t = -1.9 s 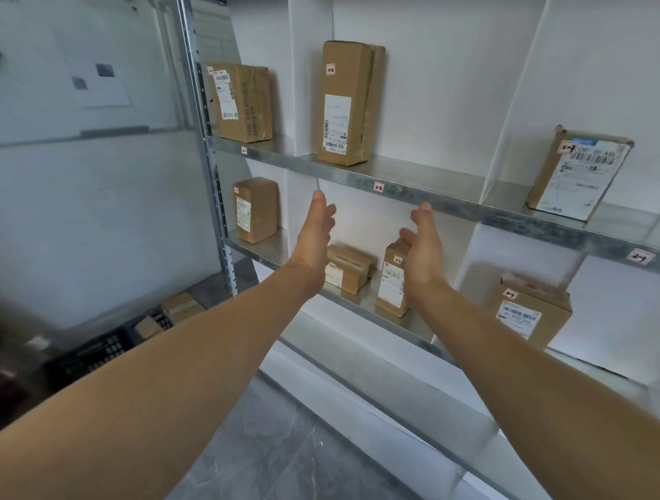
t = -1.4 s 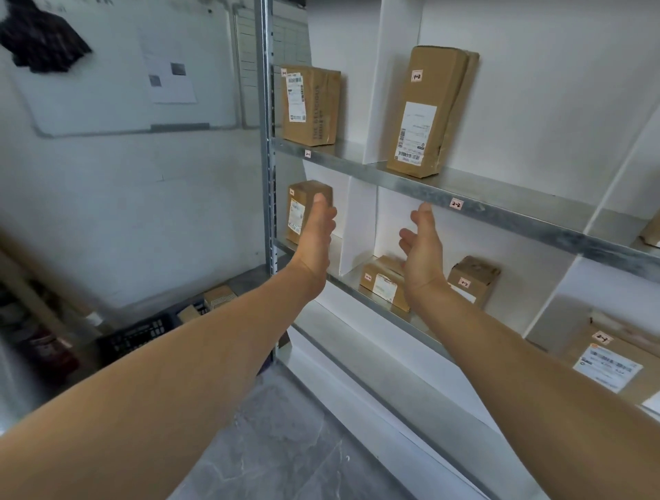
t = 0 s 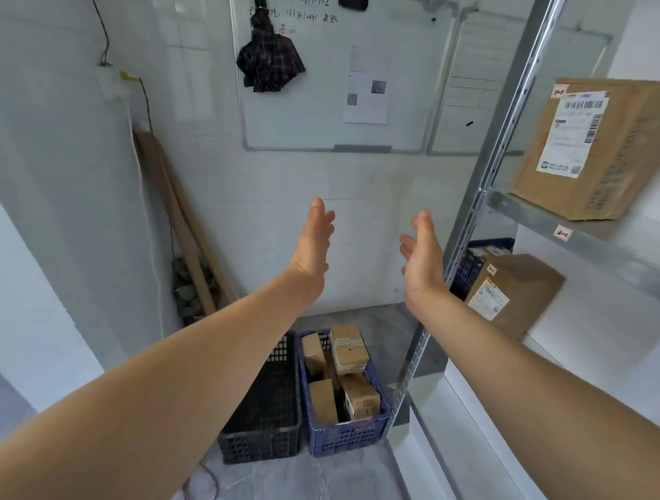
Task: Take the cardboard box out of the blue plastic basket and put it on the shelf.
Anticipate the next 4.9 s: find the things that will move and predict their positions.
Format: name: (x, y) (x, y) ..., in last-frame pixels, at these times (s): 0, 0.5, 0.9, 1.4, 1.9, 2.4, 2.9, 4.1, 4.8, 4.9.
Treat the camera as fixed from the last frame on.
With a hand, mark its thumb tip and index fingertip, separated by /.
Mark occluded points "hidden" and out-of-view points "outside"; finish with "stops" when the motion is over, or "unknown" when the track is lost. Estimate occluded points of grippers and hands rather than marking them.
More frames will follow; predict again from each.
cardboard box with green striped tape: (349, 347) (349, 347) (349, 347) (349, 347) (349, 347) (349, 347) (349, 347) (341, 349) (341, 371) (341, 373)
left hand: (319, 201)/(335, 212) (309, 181)/(322, 193) (296, 170)/(309, 182) (300, 184)/(307, 196) (304, 230)/(309, 242) (312, 278)/(316, 290) (323, 317)/(327, 327) (317, 331)/(326, 343) (326, 351)/(329, 353) (325, 356)/(329, 356)
right hand: (424, 211)/(412, 215) (385, 190)/(378, 195) (358, 172)/(355, 179) (348, 184)/(345, 193) (347, 227)/(346, 235) (348, 269)/(350, 283) (358, 317)/(354, 318) (364, 335)/(357, 343) (352, 352)/(349, 358) (351, 357)/(348, 359)

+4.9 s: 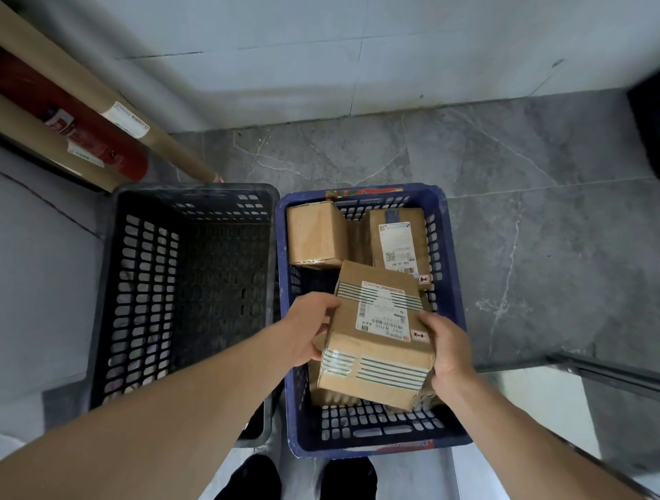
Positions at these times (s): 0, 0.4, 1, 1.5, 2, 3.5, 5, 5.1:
cardboard box with green striped tape: (377, 334) (369, 339) (349, 346) (346, 365) (361, 345) (384, 336) (403, 44) hidden
left hand: (340, 308)/(352, 311) (335, 307)/(346, 323) (297, 321)/(297, 343) (316, 337)/(316, 357) (338, 328)/(330, 304) (334, 304)/(338, 305) unknown
right hand: (413, 314)/(404, 321) (410, 320)/(401, 326) (365, 325)/(391, 269) (362, 338)/(359, 313) (374, 305)/(393, 308) (393, 311)/(409, 314) unknown

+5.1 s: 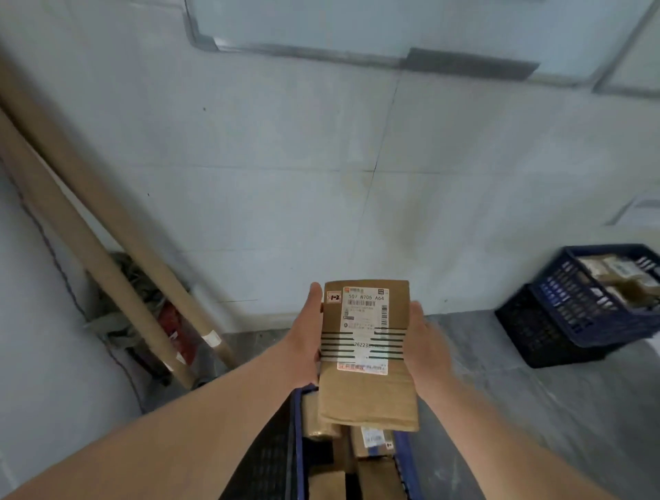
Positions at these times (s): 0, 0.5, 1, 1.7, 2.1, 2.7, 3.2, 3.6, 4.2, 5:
cardboard box with green striped tape: (367, 353) (436, 258) (636, 220) hidden hidden hidden hidden hidden hidden hidden
left hand: (316, 291)/(352, 318) (369, 128)/(420, 175) unknown
right hand: (416, 304)/(391, 333) (562, 182)/(510, 228) outside unknown

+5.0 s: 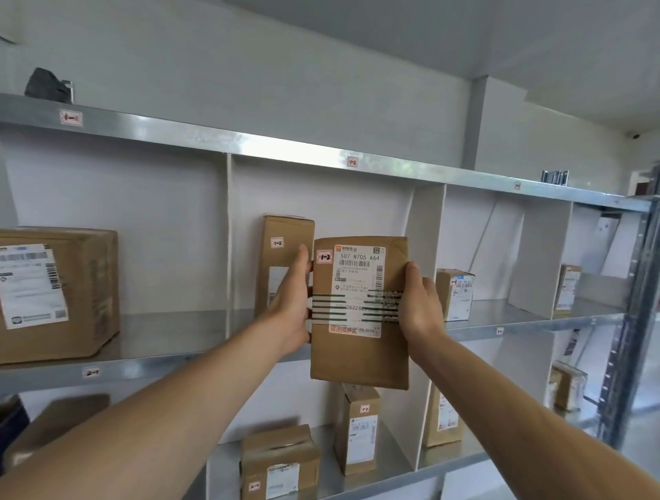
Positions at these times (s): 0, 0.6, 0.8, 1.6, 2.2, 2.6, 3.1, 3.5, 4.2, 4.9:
cardboard box with green striped tape: (359, 311) (404, 293) (397, 289) (378, 285) stops
left hand: (303, 249)/(335, 266) (360, 246)/(379, 254) (355, 245)/(376, 253) (342, 252)/(358, 262) (344, 255)/(355, 263) (352, 251)/(351, 262) (344, 254)/(341, 262) (341, 257)/(340, 262) (336, 260)/(342, 265) (322, 261)/(332, 265)
right hand: (415, 265)/(403, 279) (446, 255)/(420, 269) (437, 253)/(411, 265) (414, 258)/(391, 264) (412, 262)/(388, 268) (413, 260)/(389, 266) (412, 256)/(399, 255) (421, 253)/(410, 252) (425, 259)/(417, 256) (389, 256)/(380, 253)

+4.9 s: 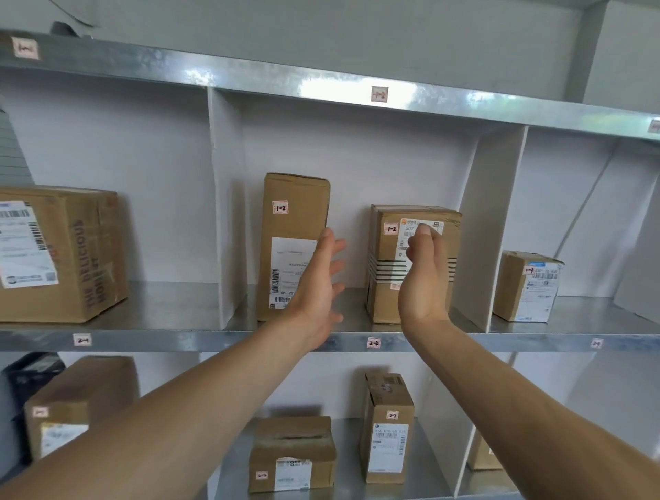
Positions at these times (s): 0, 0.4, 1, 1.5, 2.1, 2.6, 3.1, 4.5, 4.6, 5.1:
left hand: (325, 230)/(347, 238) (256, 230)/(293, 242) outside/(77, 292) outside outside unknown
right hand: (425, 227)/(414, 223) (332, 225)/(317, 223) (136, 269)/(104, 273) outside outside outside outside outside outside outside

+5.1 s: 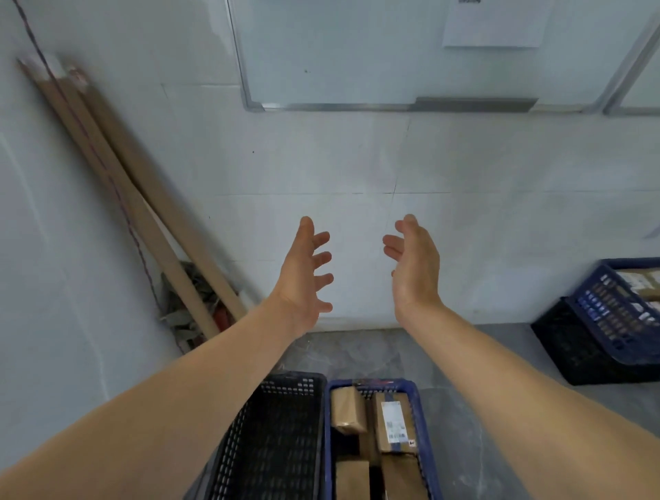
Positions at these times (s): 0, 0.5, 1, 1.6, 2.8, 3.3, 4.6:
small plain cardboard box: (348, 409) (348, 409) (348, 409) (348, 409) (347, 415) (360, 450) (367, 450)
left hand: (306, 220)/(330, 235) (315, 263)/(333, 278) (328, 315)/(339, 328) (347, 359)/(349, 368) (357, 377)/(354, 390) (346, 402)/(343, 423) (342, 410)/(354, 429)
right hand: (406, 216)/(388, 228) (402, 282)/(392, 283) (401, 355)/(389, 363) (391, 404)/(383, 409) (372, 410)/(364, 416) (386, 417)/(379, 424) (397, 427)/(379, 437)

